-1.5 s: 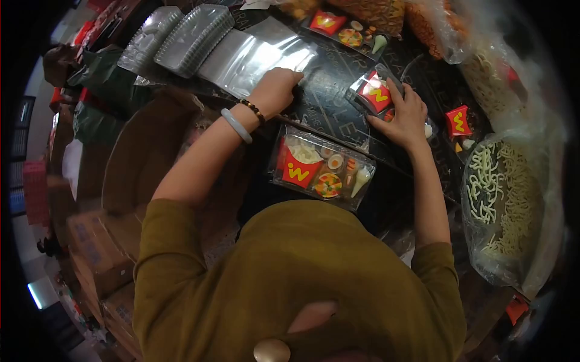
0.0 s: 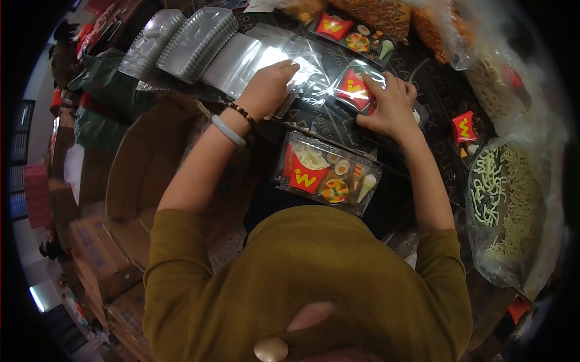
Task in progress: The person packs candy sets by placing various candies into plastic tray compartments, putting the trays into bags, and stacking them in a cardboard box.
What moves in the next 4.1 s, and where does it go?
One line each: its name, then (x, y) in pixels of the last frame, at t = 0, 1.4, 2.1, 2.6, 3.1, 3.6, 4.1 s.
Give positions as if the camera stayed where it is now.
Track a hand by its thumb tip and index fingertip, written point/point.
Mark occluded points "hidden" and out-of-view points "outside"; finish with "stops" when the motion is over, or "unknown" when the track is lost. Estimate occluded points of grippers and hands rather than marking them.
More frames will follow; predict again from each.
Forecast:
filled candy tray with red fries carton: (372, 96) (348, 104) (326, 89) (334, 145) (329, 160) (331, 161) (330, 165)
clear plastic bag: (295, 71) (315, 78) (331, 82) (338, 130) (331, 148) (333, 153) (330, 163)
left hand: (284, 79)/(301, 66) (312, 119)/(339, 86) (352, 129)/(405, 96) (311, 58)/(322, 60) (326, 83)/(335, 81) (314, 86)/(326, 83) (324, 106)/(320, 116)
right hand: (365, 116)/(365, 76) (347, 116)/(380, 78) (383, 100)/(386, 78) (402, 75)/(401, 77) (331, 77)/(329, 72) (390, 105)/(390, 82) (376, 154)/(368, 147)

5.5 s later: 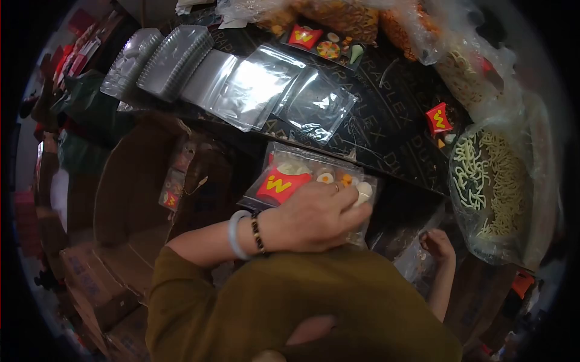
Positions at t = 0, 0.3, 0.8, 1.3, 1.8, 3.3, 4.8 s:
filled candy tray with red fries carton: (324, 45) (324, 45) (324, 45) (324, 45) (324, 45) (355, 94) (358, 85)
clear plastic tray lid: (174, 60) (174, 60) (174, 60) (178, 53) (177, 52) (357, 87) (360, 82)
clear plastic bag: (317, 104) (317, 104) (317, 104) (317, 104) (317, 104) hidden (269, 71)
left hand: (346, 233)/(365, 206) (336, 223)/(350, 201) (184, 53)/(172, 52) (182, 59)/(170, 66) (176, 63)/(174, 60) (353, 65)/(352, 48) (276, 110)/(287, 82)
right hand: (425, 234)/(421, 243) (424, 276)/(430, 279) (390, 71)/(392, 69) (422, 253)/(421, 252) (379, 149)/(388, 130) (371, 133)/(380, 80) (338, 100)/(350, 67)

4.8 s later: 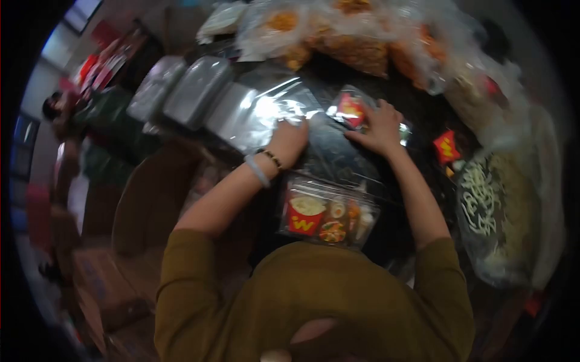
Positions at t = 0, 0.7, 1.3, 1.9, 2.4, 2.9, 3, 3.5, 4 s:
filled candy tray with red fries carton: (370, 118) (368, 121) (367, 124) (351, 147) (348, 135) (348, 132) (334, 127) (337, 117) (337, 196)
clear plastic tray lid: (370, 116) (372, 121) (374, 125) (358, 149) (354, 136) (354, 133) (340, 128) (346, 119) (345, 198)
clear plastic bag: (285, 107) (276, 101) (281, 110) (284, 101) (300, 105) (300, 110) (313, 120) (341, 122) (341, 189)
left hand: (293, 143)/(302, 116) (287, 119)/(297, 104) (282, 112)/(288, 100) (276, 116)/(285, 103) (303, 143)/(330, 123) (317, 138)/(343, 118) (322, 143)/(351, 119) (337, 143)/(391, 131) (317, 114)/(321, 113)

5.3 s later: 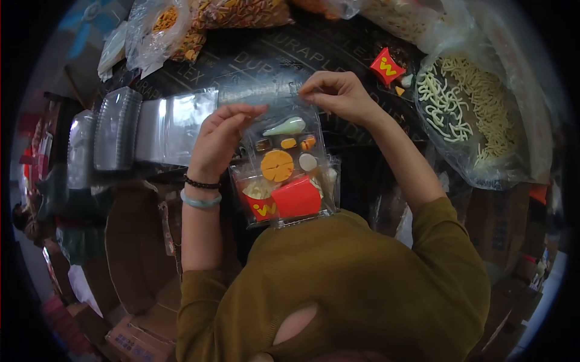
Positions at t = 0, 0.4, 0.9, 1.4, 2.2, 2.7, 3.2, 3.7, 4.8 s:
filled candy tray with red fries carton: (288, 167) (297, 173) (285, 198) (280, 212) (103, 293) (120, 267) (141, 261) (177, 288) (188, 267)
clear plastic tray lid: (288, 167) (297, 173) (285, 198) (280, 212) (103, 293) (120, 267) (141, 261) (177, 288) (188, 267)
clear plastic bag: (286, 156) (297, 171) (285, 198) (280, 212) (103, 293) (120, 267) (141, 261) (177, 288) (188, 267)
stack of bagged candy sets: (284, 195) (284, 195) (284, 195) (278, 197) (106, 237) (122, 258) (141, 261) (176, 286) (188, 266)
left hand: (242, 117)/(253, 108) (250, 127)/(258, 122) (317, 229)/(314, 199) (251, 191)/(198, 181) (109, 269)/(100, 236) (127, 271)/(127, 259) (134, 284)/(135, 275) (171, 289)/(159, 280) (189, 266)/(191, 282)
right hand: (309, 105)/(297, 88) (321, 138)/(315, 133) (425, 217)/(428, 221) (312, 189)/(312, 156) (118, 158)/(124, 165) (124, 246)/(117, 231) (117, 224)/(107, 209) (140, 187)/(126, 188) (142, 206)/(133, 183)

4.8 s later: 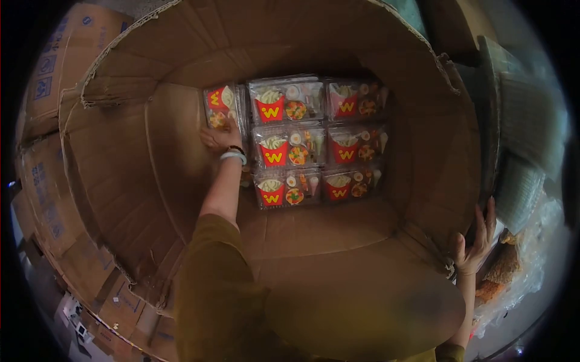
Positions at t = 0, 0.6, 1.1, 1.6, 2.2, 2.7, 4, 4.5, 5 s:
empty clear compartment tray: hidden hidden (550, 123) (550, 123) (553, 128) (553, 128) (560, 148) hidden (510, 321)
empty clear compartment tray: hidden hidden hidden hidden hidden hidden (564, 159) hidden (510, 320)
empty clear compartment tray: hidden hidden hidden hidden hidden hidden (564, 159) hidden (510, 320)
left hand: (227, 115)/(197, 124) (242, 129)/(221, 126) (546, 218)/(559, 206) (548, 160)/(546, 146) (545, 163)/(545, 153) (549, 155)/(547, 146) (551, 166)/(550, 164) unknown
right hand: (459, 232)/(479, 205) (460, 238)/(482, 215) (467, 239)/(482, 225) (539, 205)/(551, 202) (546, 188)/(549, 187) (545, 184)/(549, 182) (543, 185)/(546, 184) (556, 220)/(556, 203) (492, 328)/(492, 327)

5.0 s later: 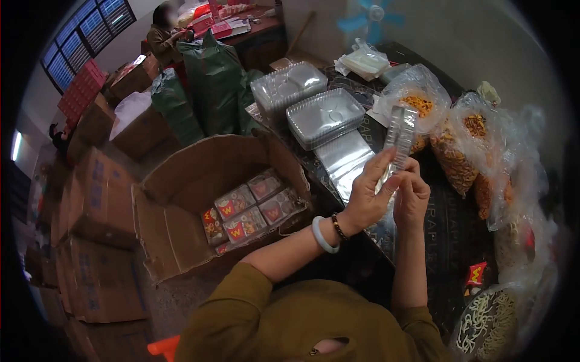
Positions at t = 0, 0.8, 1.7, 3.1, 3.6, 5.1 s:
empty clear compartment tray: (397, 145) (457, 210) (465, 228) stops
empty clear compartment tray: (397, 145) (454, 211) (434, 206) (446, 226) (446, 226) (442, 249)
empty clear compartment tray: (397, 145) (452, 210) (430, 206) (431, 197) (418, 218) (432, 183)
empty clear compartment tray: (397, 145) (452, 210) (430, 206) (429, 208) (416, 228) (407, 212)
left hand: (396, 179)/(394, 149) (441, 218)/(451, 198) (432, 201)/(434, 186) (415, 233)/(435, 218) (416, 210)/(434, 212) (414, 204)/(422, 186)
right hand: (398, 178)/(395, 178) (457, 231)/(454, 230) (431, 208)/(431, 202) (430, 213)/(429, 206) (429, 212)/(426, 207) (447, 236)/(455, 226)

